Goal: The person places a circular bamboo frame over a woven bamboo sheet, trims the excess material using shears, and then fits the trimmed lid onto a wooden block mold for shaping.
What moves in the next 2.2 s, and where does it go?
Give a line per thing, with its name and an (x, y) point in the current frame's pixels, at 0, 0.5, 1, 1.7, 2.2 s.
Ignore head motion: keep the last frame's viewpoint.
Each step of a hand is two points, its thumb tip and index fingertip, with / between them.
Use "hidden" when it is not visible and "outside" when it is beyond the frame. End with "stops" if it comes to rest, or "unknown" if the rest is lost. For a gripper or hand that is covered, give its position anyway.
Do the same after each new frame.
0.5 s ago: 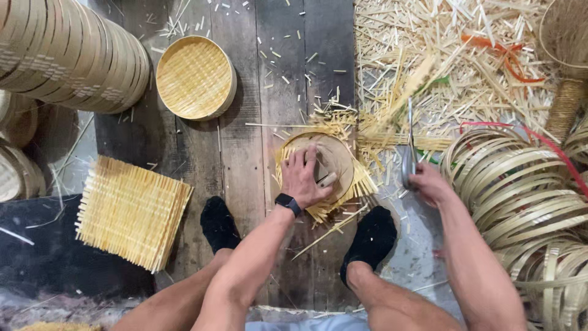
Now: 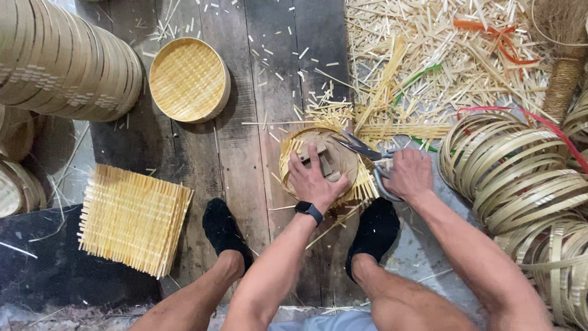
left hand: (345, 176)/(311, 142) (343, 180)/(314, 142) (335, 197)/(333, 148) (343, 174)/(321, 151) (334, 192)/(328, 160)
right hand: (383, 173)/(400, 160) (379, 162)/(395, 155) (388, 160)/(403, 152) (378, 160)/(390, 151) (385, 159)/(396, 151)

